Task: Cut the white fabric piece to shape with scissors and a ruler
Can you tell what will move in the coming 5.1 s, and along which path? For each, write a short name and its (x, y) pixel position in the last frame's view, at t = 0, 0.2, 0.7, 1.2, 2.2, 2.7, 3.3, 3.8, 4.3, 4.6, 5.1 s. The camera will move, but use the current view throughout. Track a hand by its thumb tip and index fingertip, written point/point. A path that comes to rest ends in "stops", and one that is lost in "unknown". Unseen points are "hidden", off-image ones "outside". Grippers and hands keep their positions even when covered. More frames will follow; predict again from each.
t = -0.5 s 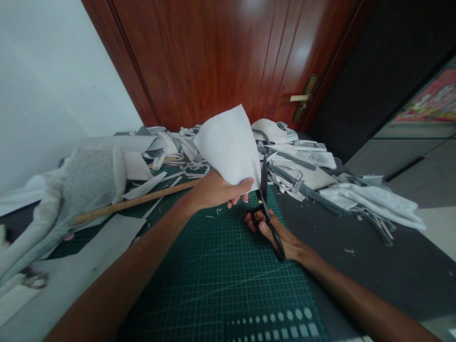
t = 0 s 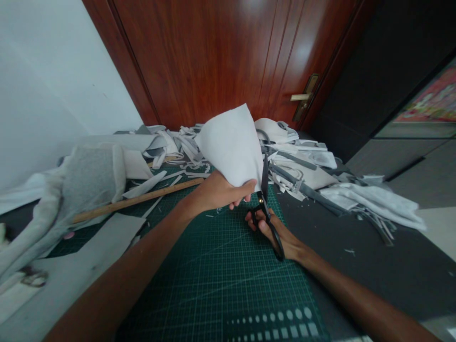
left hand: (256, 184)/(246, 202) (257, 184)/(246, 200) (257, 184)/(249, 199) (257, 183)/(248, 199) (256, 183)/(246, 200) (255, 183)/(246, 200) (256, 183)/(246, 200) (255, 183)/(246, 199) (255, 182)/(246, 199) (255, 182)/(246, 199) (256, 173)/(247, 180)
right hand: (259, 223)/(249, 227) (259, 222)/(252, 229) (259, 221)/(253, 230) (259, 221)/(251, 228) (258, 221)/(253, 229) (258, 221)/(253, 229) (259, 221)/(256, 231) (259, 221)/(260, 234) (258, 221)/(262, 234) stops

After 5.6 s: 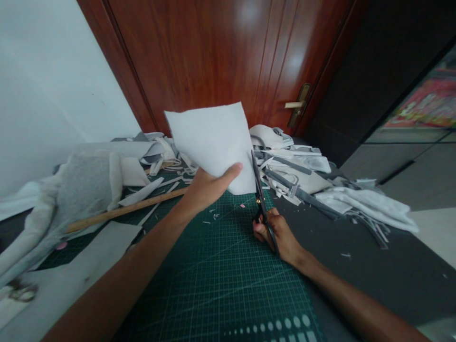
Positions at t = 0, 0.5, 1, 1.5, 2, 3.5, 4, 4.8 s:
white fabric piece: (217, 143) (228, 143) (231, 145) (234, 152) (236, 150) (223, 140) (227, 143) (237, 152)
black scissors: (261, 202) (267, 204) (269, 205) (270, 205) (271, 204) (269, 199) (273, 197) (278, 201)
left hand: (240, 165)/(229, 146) (249, 170)/(235, 150) (254, 175)/(240, 157) (257, 179)/(242, 156) (257, 180)/(242, 156) (253, 176)/(243, 166) (255, 172)/(241, 149) (261, 180)/(247, 155)
right hand: (254, 225)/(262, 238) (260, 225)/(261, 239) (261, 224)/(258, 235) (261, 223)/(258, 235) (260, 221)/(258, 233) (261, 220)/(265, 236) (263, 220)/(267, 236) (266, 223)/(268, 236)

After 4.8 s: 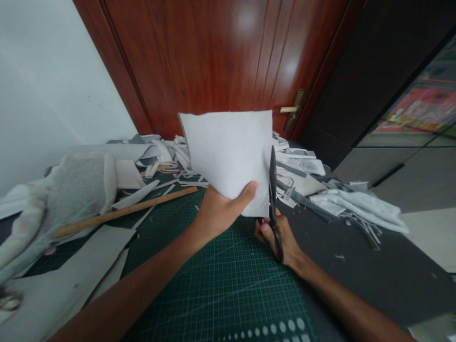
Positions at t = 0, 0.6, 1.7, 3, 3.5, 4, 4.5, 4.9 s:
white fabric piece: (232, 156) (231, 159) (231, 160) (234, 159) (232, 160) (232, 156) (244, 168) (247, 175)
left hand: (255, 184)/(242, 159) (256, 186)/(244, 164) (255, 187)/(249, 178) (256, 187)/(252, 180) (255, 187)/(250, 176) (253, 187)/(249, 179) (257, 194)/(256, 185) (259, 200)/(258, 191)

